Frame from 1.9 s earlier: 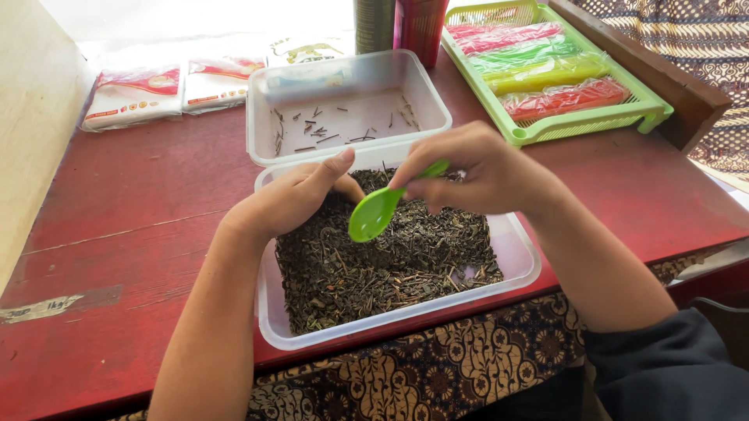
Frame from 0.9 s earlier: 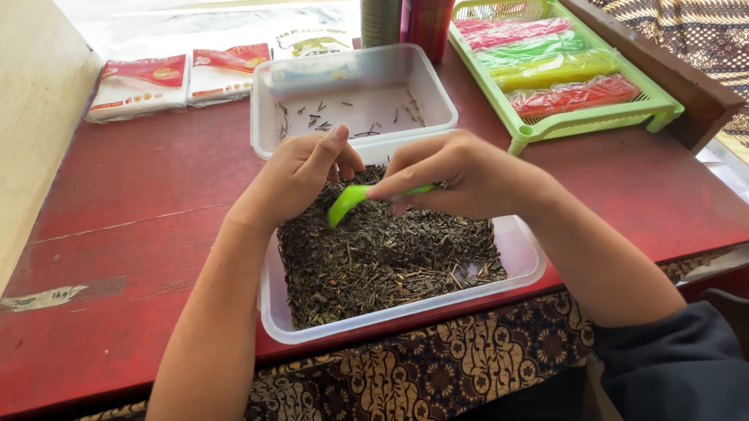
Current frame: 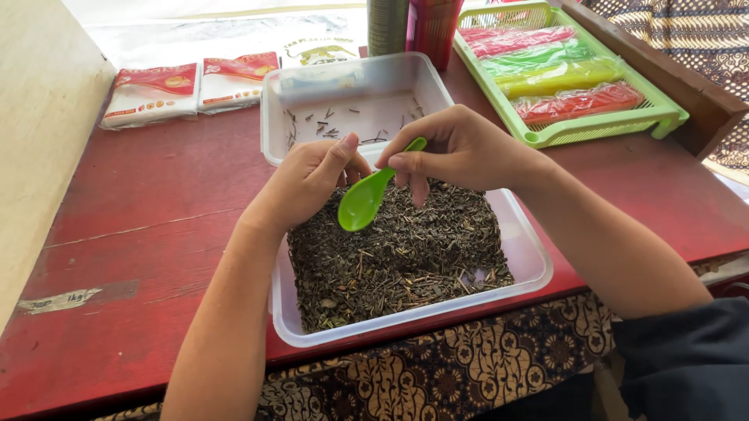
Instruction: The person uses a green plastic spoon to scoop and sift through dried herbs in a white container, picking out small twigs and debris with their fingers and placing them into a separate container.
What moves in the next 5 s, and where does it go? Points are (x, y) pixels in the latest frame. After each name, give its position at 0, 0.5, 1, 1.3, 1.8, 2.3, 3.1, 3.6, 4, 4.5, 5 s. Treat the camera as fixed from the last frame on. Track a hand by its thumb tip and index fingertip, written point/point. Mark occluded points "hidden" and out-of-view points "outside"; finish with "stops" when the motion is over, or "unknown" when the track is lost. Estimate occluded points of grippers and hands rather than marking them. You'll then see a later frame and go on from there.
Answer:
green plastic spoon: (372, 191) (362, 204) (366, 190) (351, 210) (357, 208) (359, 210) (353, 214) stops
small brown twig: hidden hidden hidden hidden hidden (362, 140) (348, 239) (348, 239) (348, 239) (348, 239) hidden
left hand: (356, 133)/(371, 178) (347, 126)/(364, 167) (348, 124)/(358, 132) (347, 123)/(358, 136) (348, 121)/(358, 141) (350, 123)/(356, 146) (345, 123)/(353, 140) (330, 116)/(324, 136) stops
right hand: (392, 164)/(381, 170) (364, 173)/(366, 177) (368, 157)/(369, 163) (351, 178)/(352, 182) (355, 179)/(357, 184) (372, 178)/(377, 157) (347, 199)/(350, 198) (374, 250)/(362, 250) (375, 249)/(371, 243) (365, 238)/(361, 232) (369, 258)/(376, 251)

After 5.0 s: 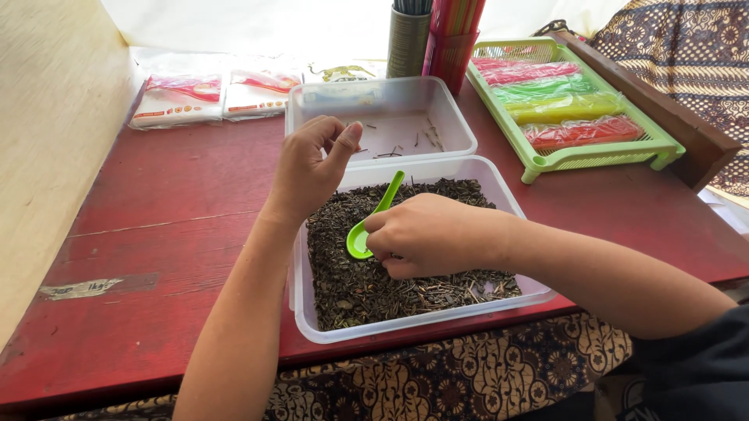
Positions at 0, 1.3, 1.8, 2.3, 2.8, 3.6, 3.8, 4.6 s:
right hand: (389, 264)/(395, 258) (404, 195)/(416, 198) (463, 179)/(462, 183) (469, 203)/(469, 206) (455, 191)/(453, 188) (412, 176)/(417, 176) (409, 172)/(414, 171) (431, 189)/(423, 189)

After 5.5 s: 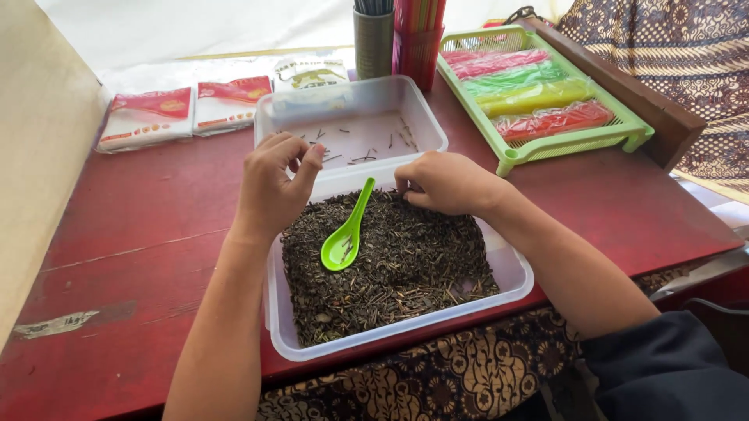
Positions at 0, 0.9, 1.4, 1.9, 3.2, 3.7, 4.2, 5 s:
right hand: (410, 196)/(407, 194) (401, 190)/(405, 187) (403, 194)/(403, 190) (403, 175)/(399, 179) (382, 174)/(372, 172) (396, 158)/(383, 150) (417, 124)/(408, 119) (420, 197)/(409, 199)

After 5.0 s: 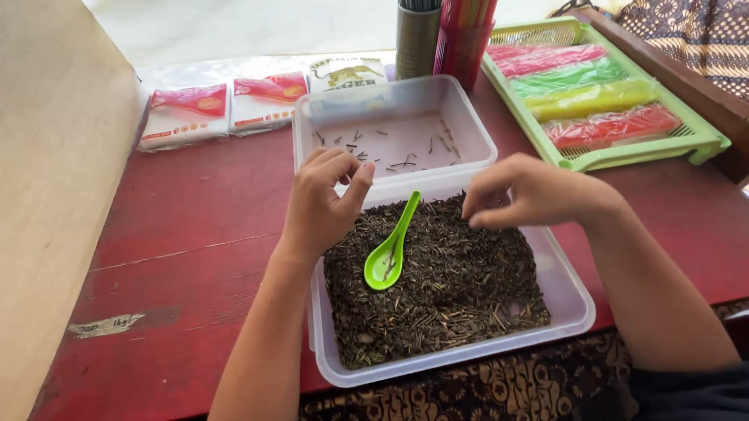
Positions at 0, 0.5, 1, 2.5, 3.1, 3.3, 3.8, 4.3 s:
thin brown twig: hidden hidden hidden (437, 224) (417, 202) (410, 195) (414, 195) hidden
left hand: (372, 162)/(357, 188) (368, 161)/(360, 185) (369, 158)/(359, 184) (355, 137)/(357, 161) (368, 113)/(371, 134) (384, 121)/(388, 148) (401, 165)/(399, 171) (399, 163)/(396, 178)
right hand: (470, 219)/(458, 220) (460, 241)/(460, 239) (460, 221)/(462, 220) (449, 221)/(455, 224) (418, 183)/(428, 184) (415, 187)/(431, 190) (425, 196)/(436, 195) (427, 192)/(431, 191)

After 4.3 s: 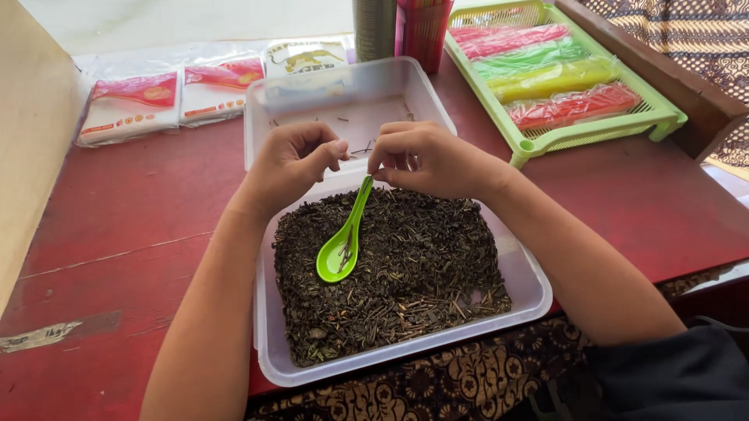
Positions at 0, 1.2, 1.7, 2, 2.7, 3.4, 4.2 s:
left hand: (345, 146)/(343, 162) (370, 196)/(383, 179) (334, 183)/(337, 169) (326, 184)/(333, 173) (336, 185)/(340, 173) stops
right hand: (375, 175)/(379, 174) (380, 164)/(382, 134) (384, 165)/(379, 143) (383, 167)/(380, 147) (381, 168)/(381, 161) (412, 244)/(411, 251) (431, 288)/(414, 304)

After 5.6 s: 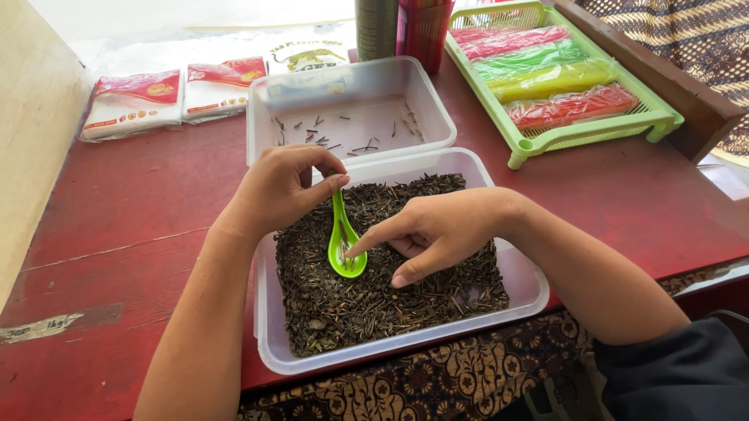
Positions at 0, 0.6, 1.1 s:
right hand: (398, 283)/(351, 258) (389, 180)/(380, 182) (393, 186)/(388, 192)

